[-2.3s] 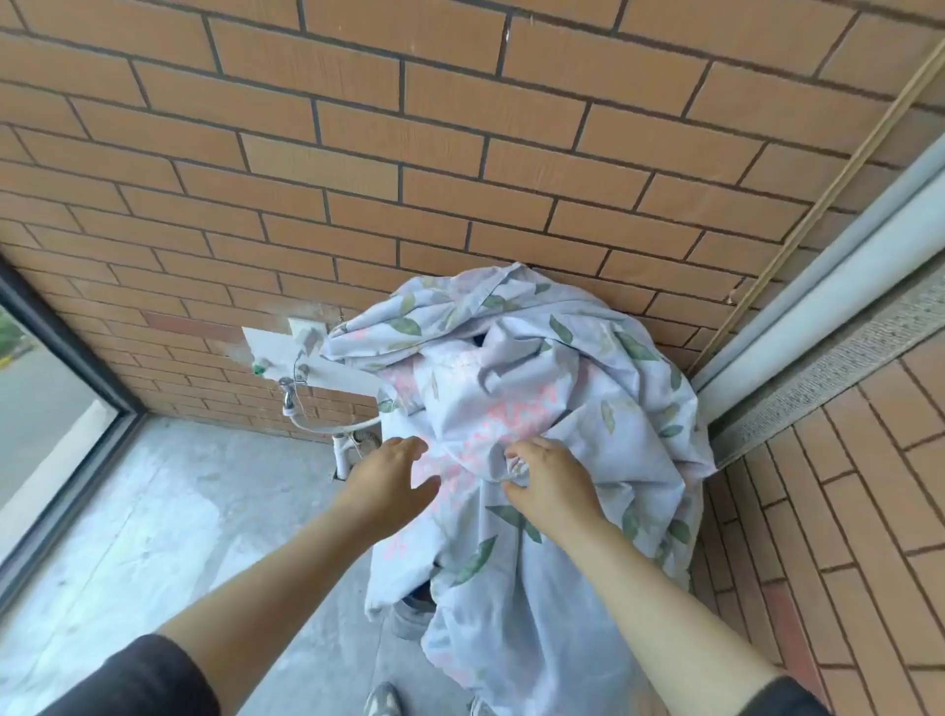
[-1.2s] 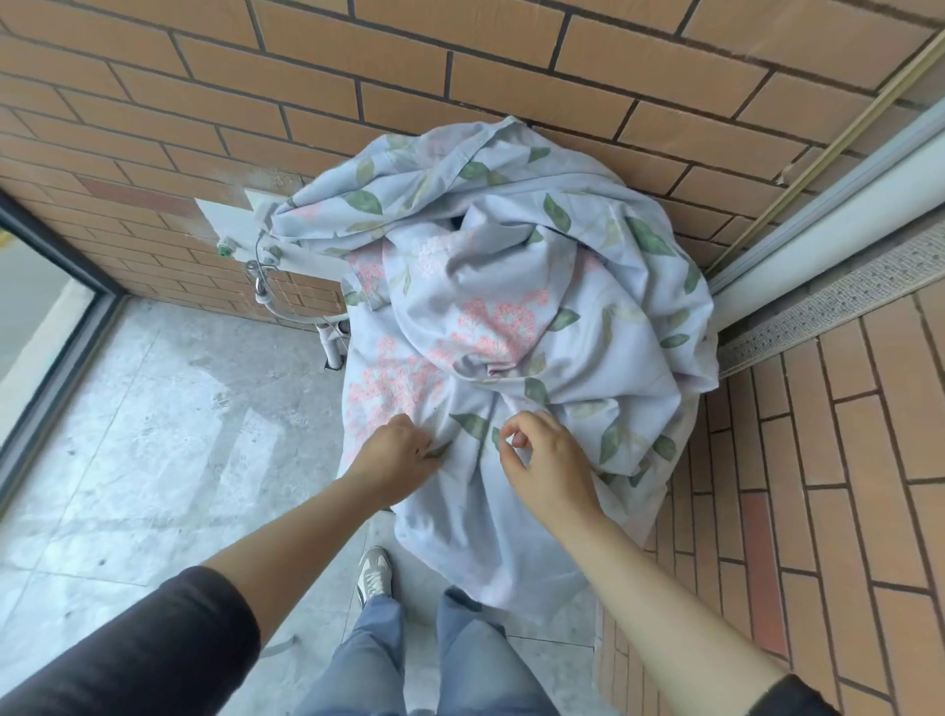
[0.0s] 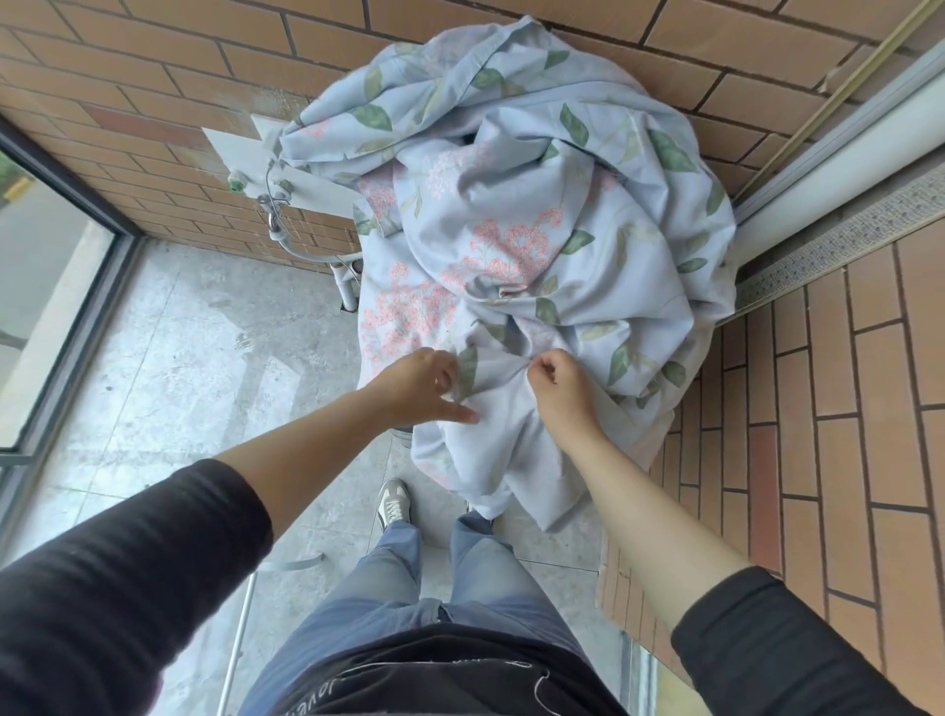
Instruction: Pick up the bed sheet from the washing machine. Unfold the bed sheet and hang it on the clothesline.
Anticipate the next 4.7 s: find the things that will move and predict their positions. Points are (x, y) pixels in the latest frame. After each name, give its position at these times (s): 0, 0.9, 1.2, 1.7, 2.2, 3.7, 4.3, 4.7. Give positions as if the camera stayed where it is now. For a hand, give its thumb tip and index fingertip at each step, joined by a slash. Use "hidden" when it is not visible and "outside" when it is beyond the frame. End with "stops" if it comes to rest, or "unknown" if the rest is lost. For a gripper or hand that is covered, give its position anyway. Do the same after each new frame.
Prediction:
pale blue floral bed sheet: (524, 258) (524, 256) (527, 259) (531, 270) (536, 319) hidden hidden hidden
left hand: (474, 418)/(452, 389) (477, 334)/(470, 335) (508, 412)/(486, 369) (418, 351)/(423, 354) (439, 297)/(401, 346) unknown
right hand: (535, 366)/(532, 374) (516, 412)/(515, 394) (532, 383)/(550, 397) (610, 340)/(640, 366) (658, 324)/(679, 389) unknown

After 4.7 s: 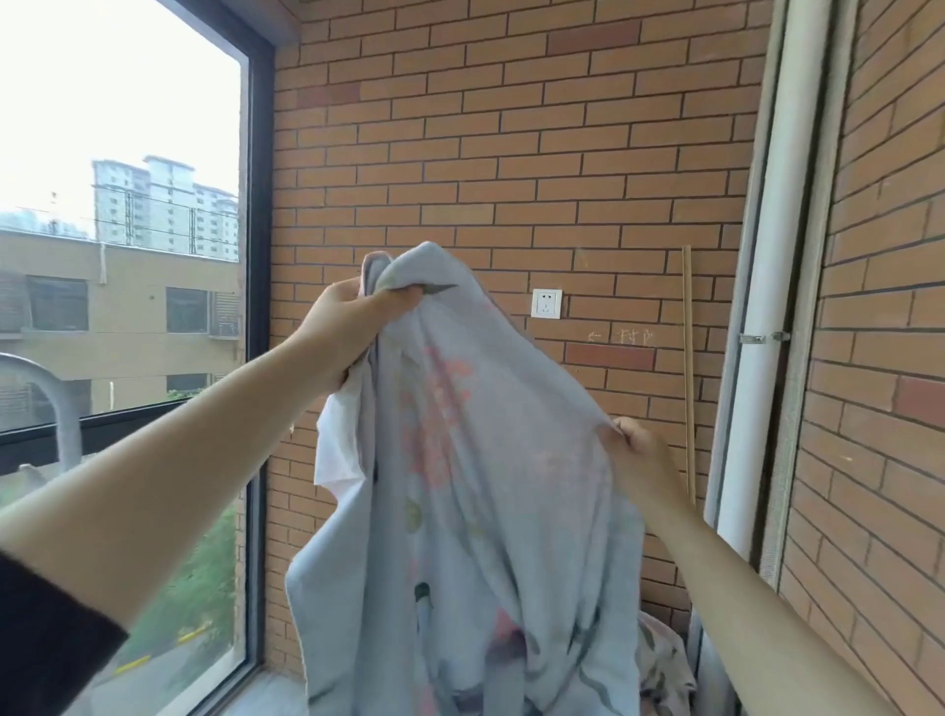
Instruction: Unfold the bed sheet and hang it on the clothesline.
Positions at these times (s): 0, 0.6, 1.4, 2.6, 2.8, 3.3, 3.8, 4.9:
pale blue floral bed sheet: (472, 509) (523, 501) (485, 518) (400, 430) (416, 434) (402, 461) (423, 465) (72, 555)
left hand: (420, 289)/(416, 303) (548, 341)/(535, 323) (397, 287)/(379, 320) (270, 251)/(249, 278) (384, 269)/(360, 250) (414, 243)/(416, 259) (362, 253)/(358, 272) outside
right hand: (594, 421)/(616, 453) (561, 295)/(568, 328) (623, 388)/(636, 426) (535, 220)/(568, 250) (493, 227)/(529, 257) (464, 328)/(464, 338) (585, 345)/(597, 368) (229, 233)/(284, 290)

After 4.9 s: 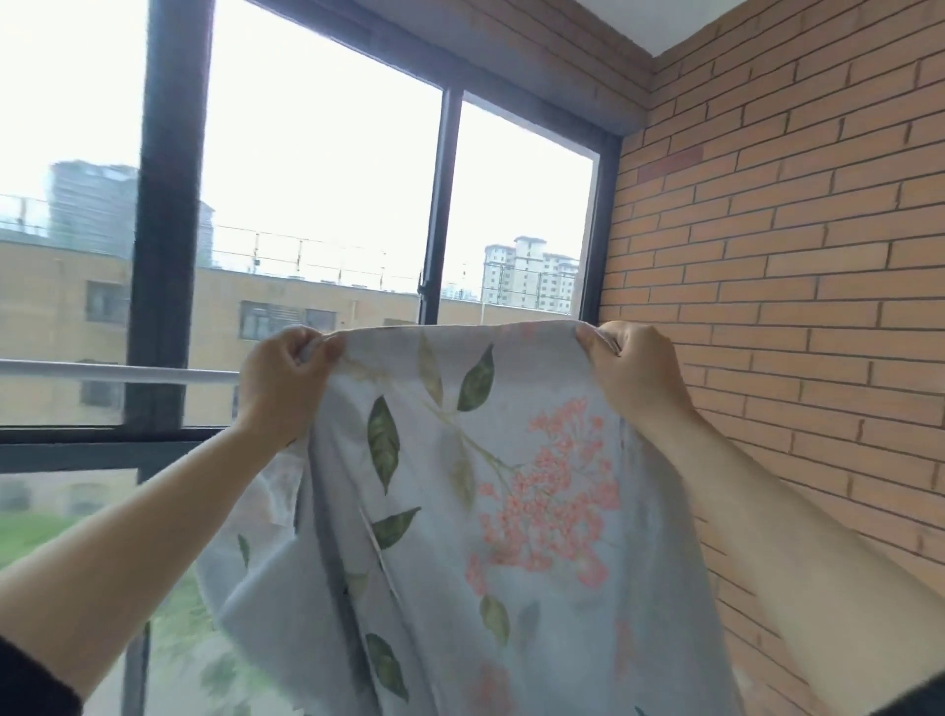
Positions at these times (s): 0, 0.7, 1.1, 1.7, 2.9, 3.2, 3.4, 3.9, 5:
pale blue floral bed sheet: (472, 524) outside outside outside outside outside outside outside outside
left hand: (342, 329)/(330, 357) outside outside outside outside outside outside outside outside
right hand: (581, 322)/(616, 366) outside outside outside (80, 356)/(68, 423) outside outside/(7, 365) outside (104, 529)/(82, 557)

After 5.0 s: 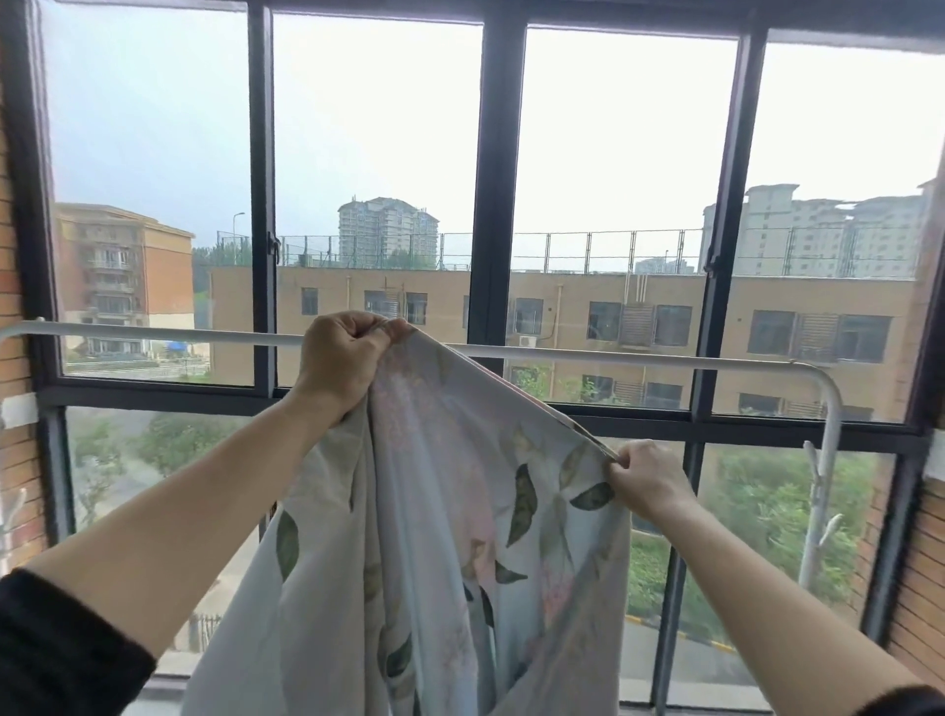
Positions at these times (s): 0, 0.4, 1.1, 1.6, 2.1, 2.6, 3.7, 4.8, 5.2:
pale blue floral bed sheet: (436, 546) (452, 553) (464, 553) (479, 551) (499, 535) (526, 566) (528, 558) (631, 481) (682, 477)
left hand: (406, 317)/(405, 330) (382, 361)/(365, 364) (467, 351)/(465, 372) (424, 347)/(420, 372) (387, 351)/(380, 376) (536, 425)/(526, 435) (474, 472)/(447, 481) (601, 337)/(554, 339) (622, 325)/(604, 342)
right hand: (616, 466)/(622, 482) (609, 359)/(628, 387) (545, 412)/(541, 421) (641, 450)/(637, 464) (600, 347)/(637, 388) (531, 354)/(561, 393) (712, 354)/(697, 350) (888, 332)/(874, 323) (902, 336)/(897, 356)

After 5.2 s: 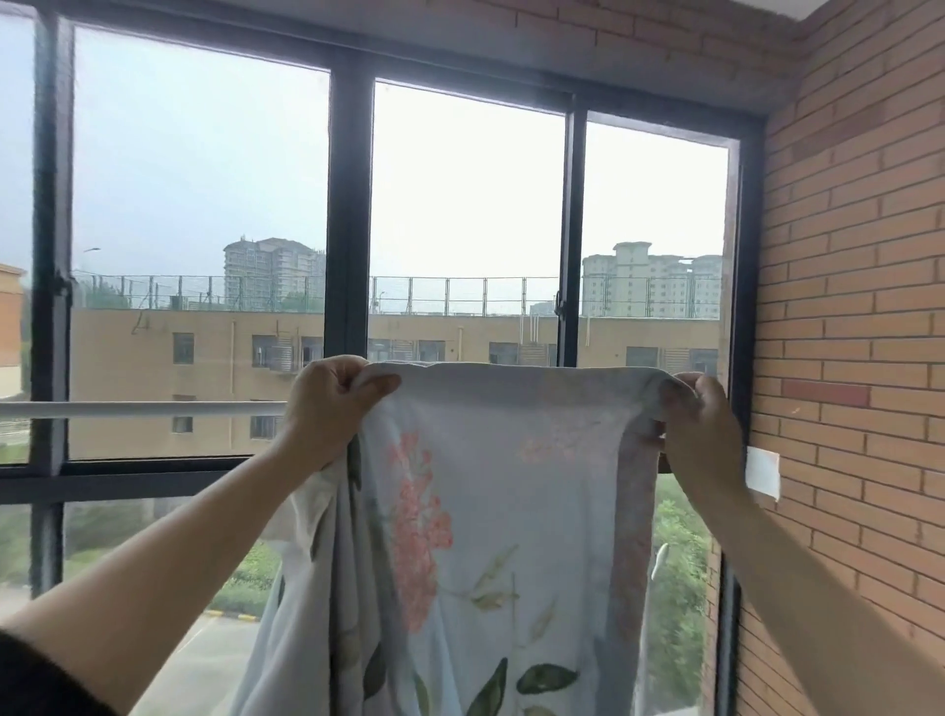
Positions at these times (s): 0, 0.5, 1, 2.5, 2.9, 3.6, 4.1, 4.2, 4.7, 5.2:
pale blue floral bed sheet: (465, 546) (460, 525) (445, 488) (515, 472) (511, 488) (494, 511) (507, 499) (515, 494) (505, 452) (497, 468)
left hand: (399, 376)/(383, 395) (422, 366)/(393, 392) (410, 373)/(379, 371) (516, 400)/(472, 405) (512, 401)/(462, 405) (509, 400)/(464, 412) (506, 390)/(466, 407) (499, 387)/(467, 406) (448, 364)/(449, 388) (464, 372)/(462, 393)
right hand: (655, 377)/(656, 396) (672, 419)/(656, 426) (555, 455)/(601, 370) (591, 389)/(588, 399) (624, 430)/(642, 416) (581, 519)/(600, 502) (608, 470)/(603, 488) (612, 429)/(607, 446) (551, 293)/(551, 309) (553, 398)/(562, 404)

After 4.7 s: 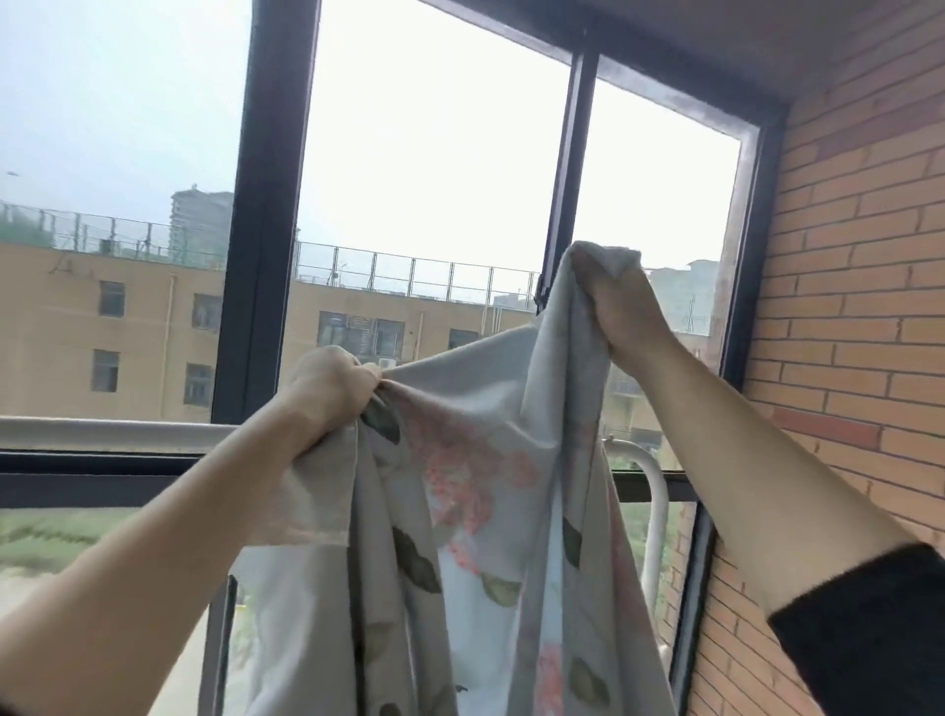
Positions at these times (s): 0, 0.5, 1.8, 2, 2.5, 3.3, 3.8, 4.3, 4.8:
pale blue floral bed sheet: (458, 531) (441, 540) (473, 641) (465, 656) (498, 652) (487, 559) (487, 572) (530, 573) (535, 631)
left hand: (374, 359)/(370, 402) (402, 375)/(394, 409) (562, 446)/(480, 445) (558, 446)/(477, 445) (519, 425)/(456, 429) (476, 428)/(461, 439) (540, 403)/(496, 379) (593, 439)/(529, 434) (586, 441)/(522, 436)
right hand: (566, 254)/(566, 281) (537, 424)/(549, 435) (573, 614)/(587, 570) (547, 688)/(549, 663) (641, 559)/(641, 607) (555, 400)/(545, 412) (533, 398)/(522, 406) (570, 401)/(587, 425) (610, 583)/(622, 545)

